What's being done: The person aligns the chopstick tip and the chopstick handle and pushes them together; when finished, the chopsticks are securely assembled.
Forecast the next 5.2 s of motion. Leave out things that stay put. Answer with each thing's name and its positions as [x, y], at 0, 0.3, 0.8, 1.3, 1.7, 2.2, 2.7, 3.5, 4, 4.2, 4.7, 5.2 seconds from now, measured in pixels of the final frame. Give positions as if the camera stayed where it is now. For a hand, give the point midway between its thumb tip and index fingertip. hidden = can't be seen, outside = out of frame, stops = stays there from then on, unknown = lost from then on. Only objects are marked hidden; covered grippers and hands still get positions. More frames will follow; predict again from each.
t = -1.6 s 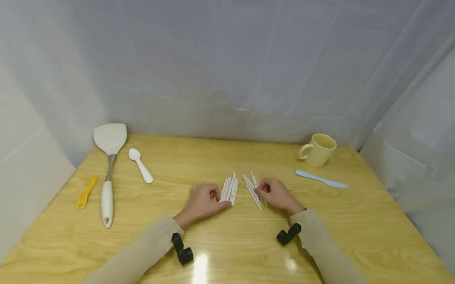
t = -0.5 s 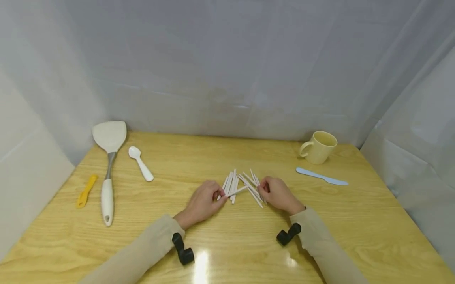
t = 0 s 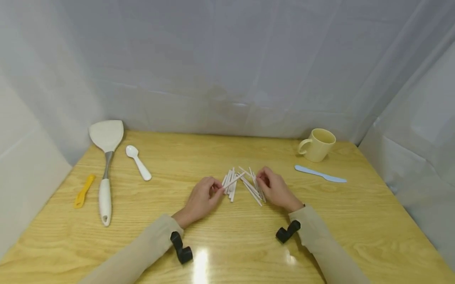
white chopstick handle: [233, 181] [233, 182] [235, 184] [238, 185] [238, 186] [239, 187] [240, 188] [239, 188] [240, 200] [239, 203] [237, 206] [226, 201]
white chopstick tip: [247, 174] [248, 170] [264, 163] [269, 171] [267, 173] [268, 175] [267, 177] [267, 176] [251, 168] [248, 169] [241, 173] [228, 168]
left hand: [218, 188] [218, 188] [219, 191] [220, 193] [220, 193] [221, 193] [221, 193] [221, 193] [232, 196] [234, 196] [236, 198] [224, 192]
right hand: [250, 178] [249, 174] [252, 173] [250, 173] [249, 176] [251, 178] [250, 180] [249, 180] [241, 176] [237, 178] [234, 176] [238, 176]

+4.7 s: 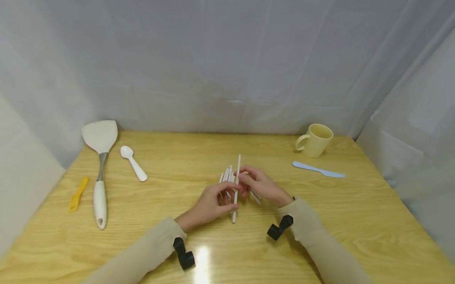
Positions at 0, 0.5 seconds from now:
white chopstick handle: [235, 205] [224, 199]
white chopstick tip: [238, 171] [225, 166]
left hand: [234, 196] [221, 190]

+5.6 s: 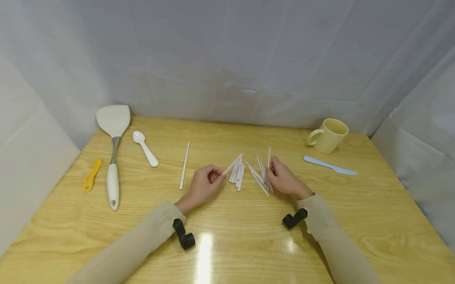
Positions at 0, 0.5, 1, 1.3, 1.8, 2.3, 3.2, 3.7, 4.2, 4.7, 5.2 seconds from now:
white chopstick handle: [232, 164] [240, 171] [242, 171] [245, 172] [245, 173] [246, 174] [244, 176] [247, 181] [244, 199] [243, 210] [233, 201]
white chopstick tip: [269, 159] [275, 155] [276, 152] [275, 152] [274, 154] [273, 155] [270, 157] [270, 157] [256, 163] [247, 172] [236, 165]
left hand: [219, 175] [224, 180] [225, 182] [226, 183] [227, 184] [228, 185] [227, 187] [232, 190] [240, 193] [241, 197] [232, 188]
right hand: [260, 169] [259, 159] [261, 155] [260, 155] [260, 156] [258, 159] [254, 162] [255, 162] [244, 169] [236, 179] [244, 170]

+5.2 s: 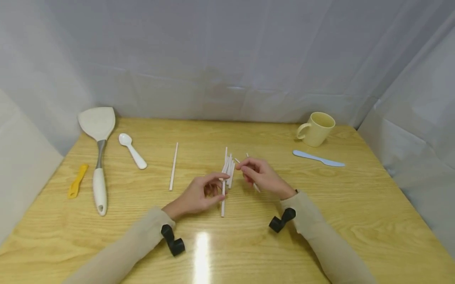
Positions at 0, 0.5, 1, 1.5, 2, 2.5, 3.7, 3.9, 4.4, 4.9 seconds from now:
white chopstick handle: [223, 199] [205, 186] [187, 174] [181, 177] [175, 178] stops
white chopstick tip: [225, 163] [205, 154] [190, 144] [184, 154] [177, 153] stops
left hand: [222, 186] [203, 174] [186, 166] [181, 169] [174, 170] [172, 169] [217, 172] [223, 172] stops
right hand: [233, 167] [237, 166] [240, 165] [245, 160] [246, 163] [246, 166] [246, 169] stops

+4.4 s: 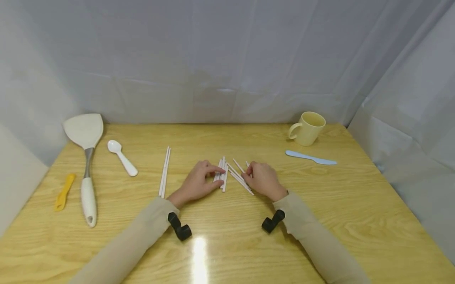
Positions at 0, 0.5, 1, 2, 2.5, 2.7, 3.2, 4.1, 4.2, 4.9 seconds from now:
white chopstick handle: [221, 173] [223, 172] [223, 170] [229, 168] [233, 169] [234, 169] [235, 170] [235, 171] [234, 172] [237, 175]
white chopstick tip: [240, 167] [239, 166] [239, 158] [261, 150] [261, 149] [259, 149] stops
right hand: [239, 174] [240, 172] [240, 166] [247, 156] [246, 154] [245, 155] [244, 156] stops

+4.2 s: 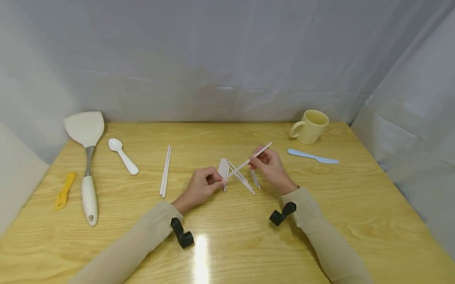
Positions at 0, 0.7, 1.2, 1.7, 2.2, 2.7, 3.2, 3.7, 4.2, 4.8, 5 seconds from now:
white chopstick handle: [236, 170] [238, 175] [239, 195] [236, 195] [223, 189] [207, 186] [190, 187] [183, 188] [178, 186] [180, 179] [180, 179]
white chopstick tip: [260, 152] [259, 150] [246, 157] [239, 157] [225, 154] [207, 151] [188, 154] [182, 161] [179, 159] stops
left hand: [218, 182] [226, 181] [236, 188] [234, 189] [220, 183] [205, 179] [188, 181] [182, 182] [178, 181] [203, 185] [213, 185]
right hand: [244, 158] [245, 158] [238, 164] [237, 163] [243, 162] [243, 165] [244, 166] stops

